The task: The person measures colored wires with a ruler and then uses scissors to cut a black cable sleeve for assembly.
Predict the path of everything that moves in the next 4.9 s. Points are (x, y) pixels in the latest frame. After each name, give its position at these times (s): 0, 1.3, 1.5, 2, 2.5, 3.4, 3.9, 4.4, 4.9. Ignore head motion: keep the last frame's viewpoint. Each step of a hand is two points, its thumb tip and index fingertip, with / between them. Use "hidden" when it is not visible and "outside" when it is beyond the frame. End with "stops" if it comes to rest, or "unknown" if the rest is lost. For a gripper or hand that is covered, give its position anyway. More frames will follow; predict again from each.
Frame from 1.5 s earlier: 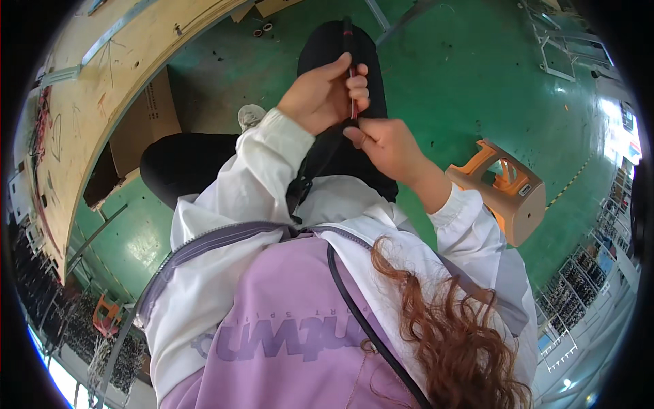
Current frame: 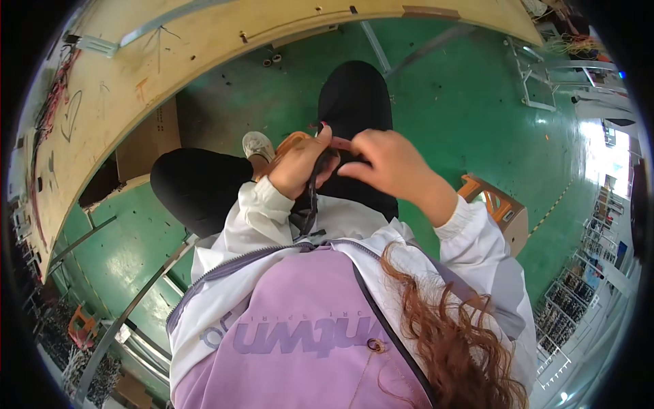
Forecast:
black-wrapped harness of colored wires: (329, 151) (293, 196) (288, 201) (300, 200) (300, 187) (304, 186) (314, 163) (309, 164) (295, 177)
left hand: (324, 127)/(347, 155) (309, 217)/(300, 197) (291, 216)/(285, 200) (273, 194)/(276, 206) (274, 221)/(279, 213) (296, 194)/(317, 206) (310, 171)/(308, 164) (305, 175)/(290, 158) (289, 188)/(284, 183)
right hand: (354, 165)/(365, 152) (308, 151)/(282, 159) (288, 174)/(276, 183) (309, 177)/(299, 174) (302, 175)/(297, 178) (307, 189)/(302, 189) (312, 180)/(328, 190) (341, 139)/(324, 147) (318, 136)/(309, 158)

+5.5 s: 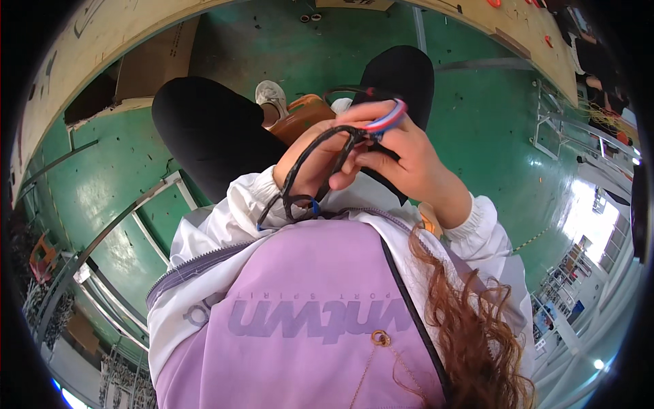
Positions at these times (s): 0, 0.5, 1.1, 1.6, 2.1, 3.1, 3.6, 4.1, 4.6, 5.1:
black-wrapped harness of colored wires: (360, 133) (363, 134) (364, 130) (353, 146) (346, 157) (327, 156) (335, 155) (333, 153) (342, 159) (345, 162)
left hand: (357, 137)/(363, 146) (353, 141)/(352, 138) (344, 140)/(341, 128) (354, 173)/(337, 150) (338, 178)/(329, 187) (317, 168)/(321, 179) (322, 154)/(334, 166) (321, 149)/(332, 158) (339, 173)/(354, 176) (341, 189)/(342, 182)
right hand: (360, 161)/(351, 138) (361, 169)/(382, 176) (418, 105)/(421, 120) (357, 155)/(376, 159) (470, 105)/(477, 132) (341, 116)/(321, 133) (339, 140)/(333, 134) (340, 144)/(332, 138) (351, 155)/(351, 155) (363, 160)/(367, 155)

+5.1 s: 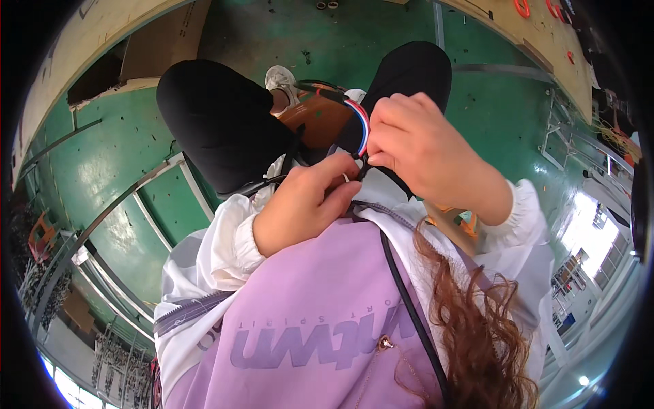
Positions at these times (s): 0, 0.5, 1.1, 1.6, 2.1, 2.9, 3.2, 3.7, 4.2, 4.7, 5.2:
black-wrapped harness of colored wires: (360, 160) (341, 142) (342, 138) (347, 142) (348, 154) (351, 145) (339, 137) (329, 149) (322, 125) (321, 116) (328, 104)
left hand: (353, 188)/(354, 180) (338, 149)/(340, 175) (322, 162)/(340, 191) (325, 159)/(334, 150) (351, 167)/(365, 166) (353, 182)/(337, 174) (346, 126)/(336, 131) (319, 135)/(324, 161) (312, 124)/(318, 136) (308, 109)/(310, 113) (308, 148)/(322, 135)
right hand: (379, 160)/(383, 155) (362, 132)/(361, 124) (342, 107)/(326, 119) (351, 115)/(336, 137) (354, 168)/(357, 160) (363, 141)/(371, 132) (333, 105)/(340, 121) (345, 147)/(340, 136) (339, 138)/(337, 111) (340, 139)/(353, 130) (300, 109)/(315, 132)

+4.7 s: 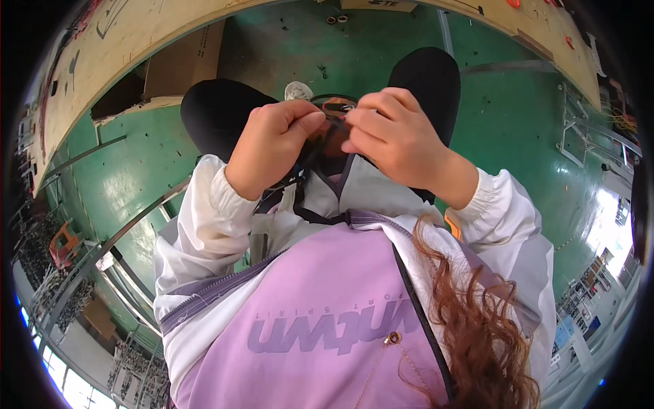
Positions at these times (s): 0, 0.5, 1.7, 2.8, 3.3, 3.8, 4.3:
black-wrapped harness of colored wires: (333, 125) (338, 113) (338, 144) (333, 150) (312, 120) (313, 156) (303, 129)
left hand: (320, 119)/(323, 123) (322, 154)/(334, 141) (319, 157)/(319, 149) (308, 163)/(306, 160) (307, 125)/(312, 129) (294, 175)/(292, 160) (294, 131)/(308, 143)
right hand: (352, 145)/(363, 136) (313, 119)/(330, 141) (318, 123)/(329, 137) (301, 127)/(320, 144) (311, 152)/(326, 146) (302, 136)/(312, 148) (299, 163)/(309, 159)

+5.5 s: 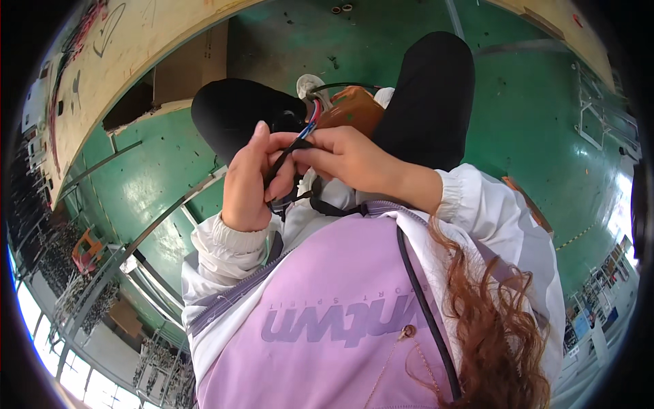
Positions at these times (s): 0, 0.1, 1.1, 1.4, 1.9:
black-wrapped harness of colored wires: (299, 141) (297, 141) (267, 147) (291, 153) (304, 165)
left hand: (263, 131)/(302, 145) (253, 126)/(301, 144) (255, 138)/(281, 169) (276, 153)/(296, 161) (293, 166)/(311, 167)
right hand: (299, 162)/(306, 167) (303, 159)/(309, 173) (305, 156)/(296, 147) (302, 123)/(295, 134) (329, 126)/(320, 129)

